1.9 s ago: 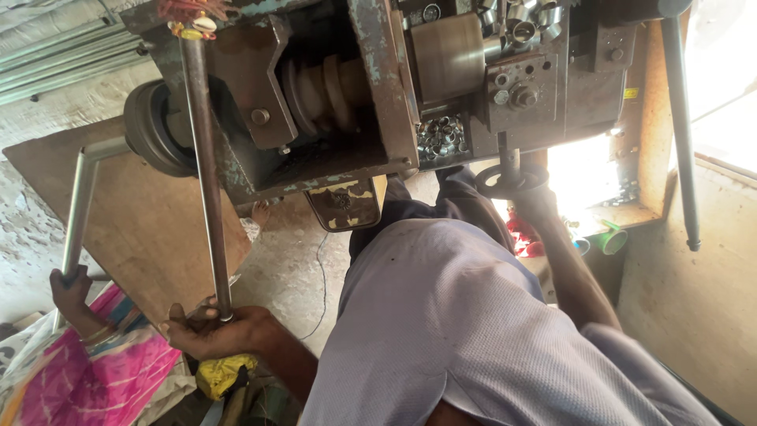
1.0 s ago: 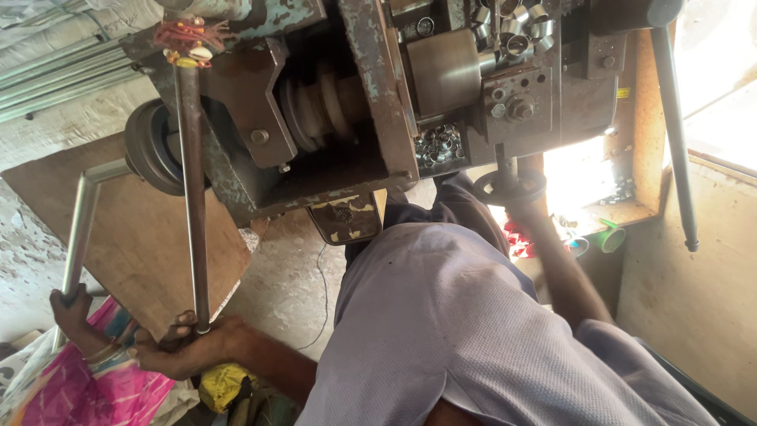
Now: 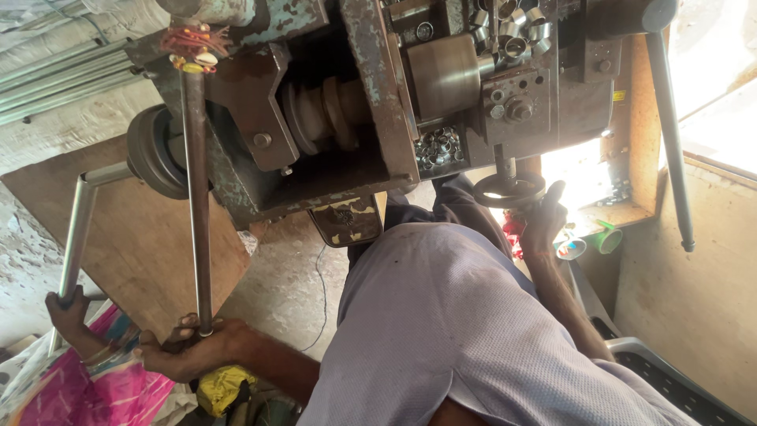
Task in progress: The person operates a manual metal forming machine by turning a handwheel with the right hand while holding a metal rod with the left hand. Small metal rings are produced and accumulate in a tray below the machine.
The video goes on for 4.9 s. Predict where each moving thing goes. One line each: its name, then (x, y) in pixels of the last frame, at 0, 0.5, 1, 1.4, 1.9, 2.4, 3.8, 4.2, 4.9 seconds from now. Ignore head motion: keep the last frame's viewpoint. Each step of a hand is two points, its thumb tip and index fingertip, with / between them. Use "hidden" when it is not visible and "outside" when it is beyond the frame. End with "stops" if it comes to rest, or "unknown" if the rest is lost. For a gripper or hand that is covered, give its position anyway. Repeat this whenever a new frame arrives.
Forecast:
left hand: (139, 354)/(153, 325) (133, 357)/(145, 331) (137, 352)/(147, 327) (133, 354)/(143, 322) (158, 358)/(159, 322) (129, 359)/(136, 327) (133, 356)/(141, 330) (159, 336)/(154, 330) (132, 350)/(144, 323)
right hand: (564, 184)/(523, 203) (567, 174)/(535, 204) (503, 203)/(501, 209) (530, 208)/(514, 212) (493, 187)/(498, 188) (487, 192)/(489, 185) (523, 208)/(514, 210) (504, 187)/(504, 185) (487, 219)/(503, 218)

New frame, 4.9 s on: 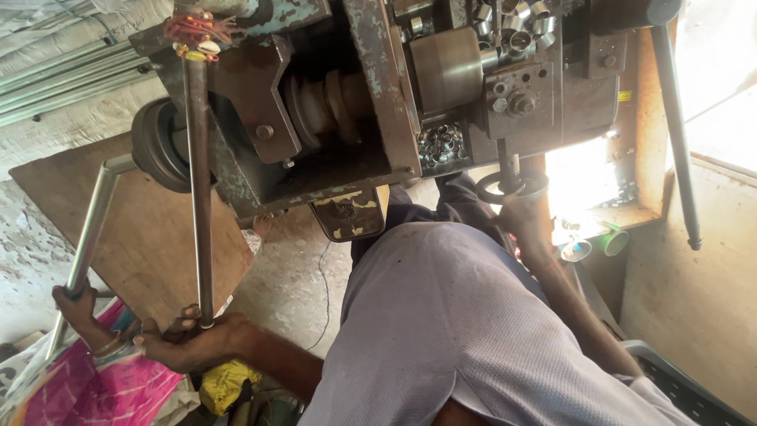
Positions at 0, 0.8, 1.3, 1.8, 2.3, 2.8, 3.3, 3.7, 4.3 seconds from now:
right hand: (492, 219)/(508, 219) (523, 192)/(509, 199) (491, 219)/(485, 216) (480, 209)/(473, 205) (517, 195)/(508, 198) (573, 167)/(531, 181) (486, 177)/(483, 174) (484, 194)/(483, 193) (513, 197)/(506, 197)

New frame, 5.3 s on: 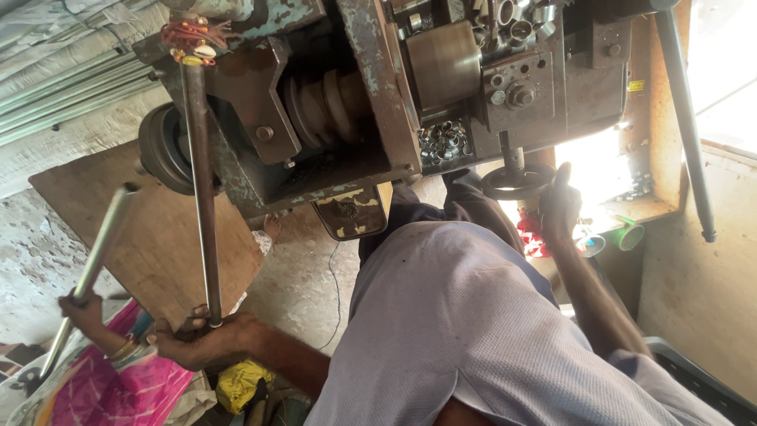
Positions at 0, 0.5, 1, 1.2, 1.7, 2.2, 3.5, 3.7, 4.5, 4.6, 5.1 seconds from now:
left hand: (156, 342)/(166, 320) (152, 341)/(166, 317) (170, 347)/(177, 315) (177, 347)/(184, 316) (163, 351)/(172, 319) (151, 346)/(166, 325) (151, 343)/(161, 317) (149, 351)/(158, 323) (147, 344)/(157, 320) stops
right hand: (555, 173)/(539, 189) (543, 199)/(526, 204) (495, 185)/(494, 177) (484, 190)/(481, 177) (479, 199)/(479, 193) (490, 194)/(488, 185) (516, 193)/(512, 190) (496, 216)/(489, 209) (508, 196)/(504, 187) (480, 203)/(481, 187) (576, 169)/(535, 191)

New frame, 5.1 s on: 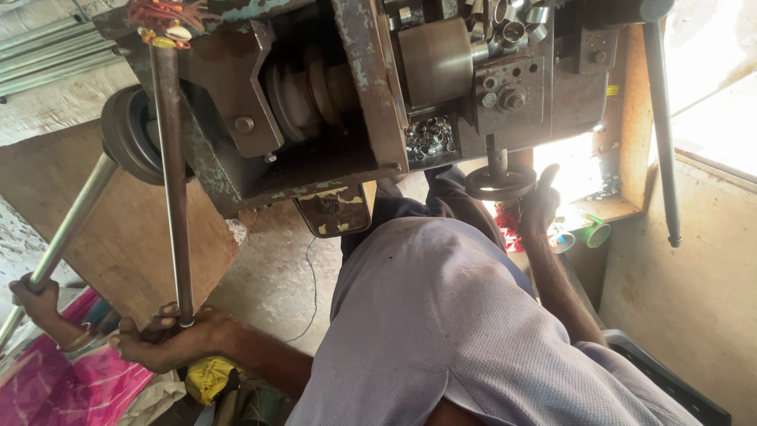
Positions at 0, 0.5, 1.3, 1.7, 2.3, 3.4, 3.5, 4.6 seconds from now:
left hand: (118, 343)/(130, 317) (125, 340)/(135, 314) (142, 352)/(149, 319) (126, 351)/(128, 319) (130, 339)/(143, 319) (134, 347)/(146, 319) (134, 348)/(146, 323) (119, 344)/(139, 316)
right hand: (559, 166)/(518, 187) (501, 194)/(497, 190) (481, 186)/(483, 174) (516, 182)/(507, 177) (564, 162)/(531, 194) (476, 185)/(476, 181) (487, 184)/(482, 180) (562, 162)/(523, 169)

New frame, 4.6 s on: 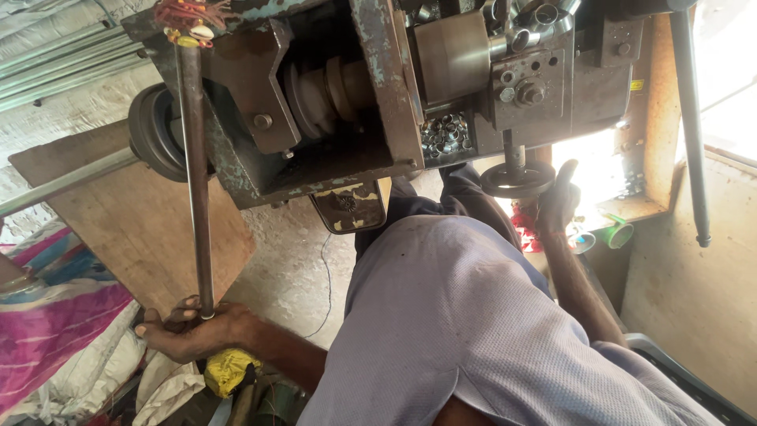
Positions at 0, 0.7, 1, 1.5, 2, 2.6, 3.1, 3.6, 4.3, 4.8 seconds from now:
right hand: (578, 160)/(538, 167) (508, 180)/(506, 186) (480, 190)/(482, 186) (506, 202)/(501, 192) (565, 171)/(534, 173) (574, 161)/(542, 189) (531, 195)/(518, 203) (488, 183)/(494, 176) (565, 168)/(534, 172) (579, 159)/(546, 190)

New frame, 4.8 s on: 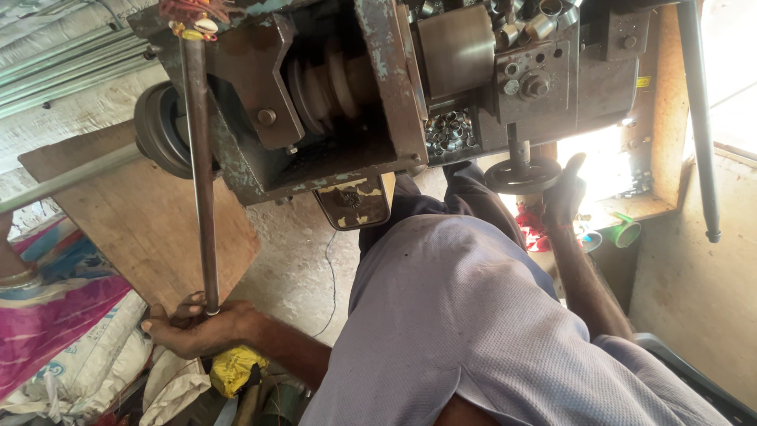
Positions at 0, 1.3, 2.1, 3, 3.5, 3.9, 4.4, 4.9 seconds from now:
left hand: (146, 329)/(158, 295) (147, 327)/(167, 308) (148, 321)/(171, 307) (147, 325)/(163, 300) (140, 326)/(165, 309) (141, 326)/(164, 305) (142, 327)/(164, 305) (142, 325)/(170, 314)
right hand: (585, 158)/(552, 190) (541, 190)/(527, 186) (582, 156)/(544, 182) (481, 198)/(485, 185) (498, 201)/(497, 194) (509, 194)/(504, 191) (582, 159)/(540, 169) (488, 187)/(490, 188)

